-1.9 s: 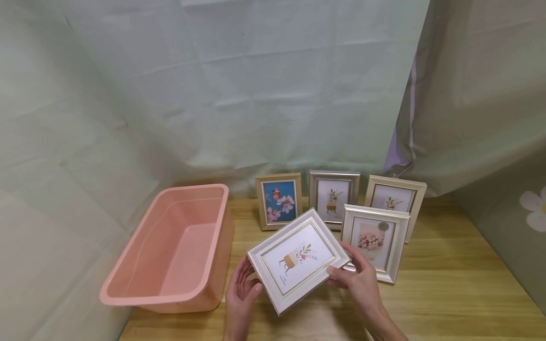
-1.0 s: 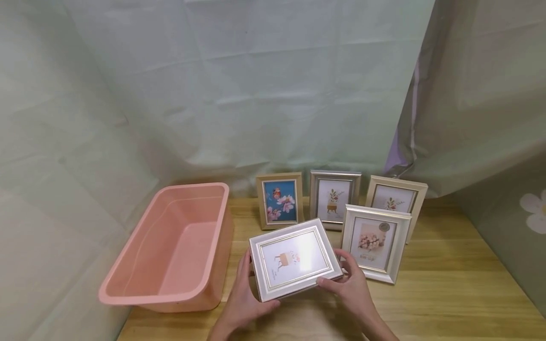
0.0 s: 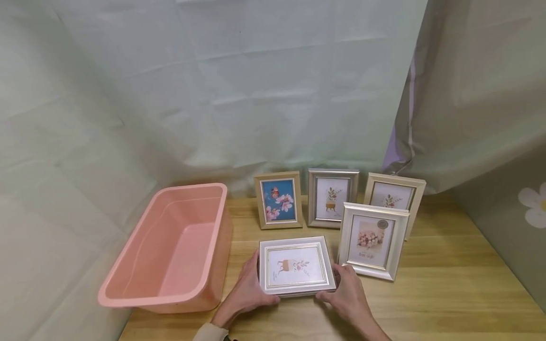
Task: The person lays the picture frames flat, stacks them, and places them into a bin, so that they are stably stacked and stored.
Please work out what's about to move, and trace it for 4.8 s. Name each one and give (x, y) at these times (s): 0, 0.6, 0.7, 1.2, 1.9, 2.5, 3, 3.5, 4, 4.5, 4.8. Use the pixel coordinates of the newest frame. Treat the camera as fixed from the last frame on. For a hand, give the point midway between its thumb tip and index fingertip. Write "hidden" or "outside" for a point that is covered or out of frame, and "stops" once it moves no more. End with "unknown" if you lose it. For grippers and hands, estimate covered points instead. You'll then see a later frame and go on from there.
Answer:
white picture frame with potted plant print: (296, 266) (298, 271) (297, 273) (298, 276) (304, 276) stops
left hand: (261, 274) (260, 277) (261, 278) (262, 279) (262, 278) (262, 278) (265, 266) (281, 268) (284, 271) stops
right hand: (315, 283) (315, 287) (315, 288) (316, 288) (350, 272) (397, 231) (395, 221) (388, 223) (386, 224) (388, 225) (392, 224)

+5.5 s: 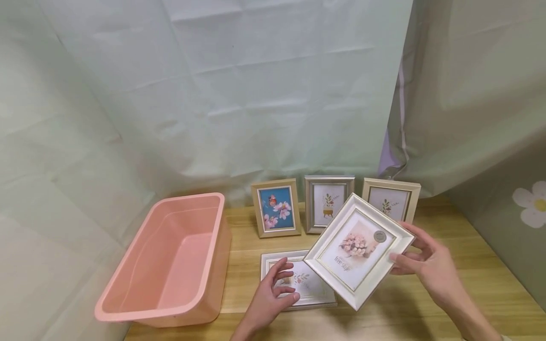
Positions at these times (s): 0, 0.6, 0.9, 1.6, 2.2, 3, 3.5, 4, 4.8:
white picture frame with pink bouquet print: (359, 250) (345, 263) (344, 266) (344, 266) (345, 266) (331, 264) (313, 264) (302, 264) (298, 270)
left hand: (285, 276) (297, 274) (296, 272) (293, 271) (284, 272) (288, 287) (267, 283) (260, 279) (258, 282)
right hand: (385, 239) (376, 256) (374, 258) (374, 260) (371, 261) (359, 267) (341, 274) (327, 277) (317, 284)

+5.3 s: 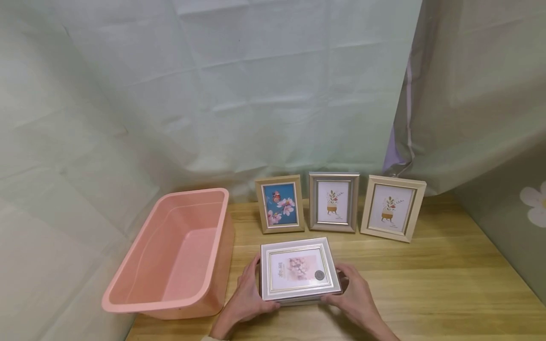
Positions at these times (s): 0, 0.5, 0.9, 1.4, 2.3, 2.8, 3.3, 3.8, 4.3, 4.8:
left hand: (261, 281) (261, 284) (262, 284) (262, 285) (261, 283) (261, 283) (261, 284) (261, 285) (255, 276) (242, 254)
right hand: (318, 285) (318, 288) (318, 288) (321, 280) (285, 199) (279, 187) (282, 189) (279, 192) (285, 194) (300, 203)

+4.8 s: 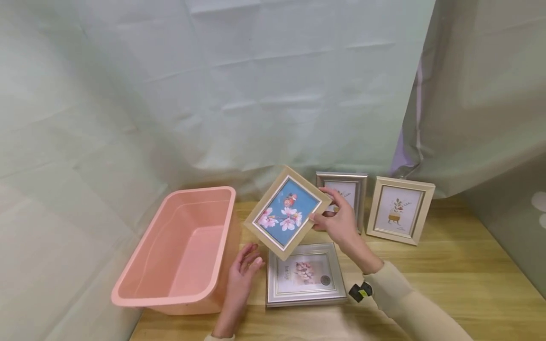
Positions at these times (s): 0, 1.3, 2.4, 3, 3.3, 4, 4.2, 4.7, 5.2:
wooden picture frame with blue bird and blossom print: (288, 212) (310, 250) (308, 257) (304, 260) (303, 264) (303, 268) stops
left hand: (248, 252) (245, 253) (265, 276) stops
right hand: (306, 203) (337, 246) (332, 258) (328, 268) (325, 275) (321, 282) (321, 281) (322, 281) (324, 277)

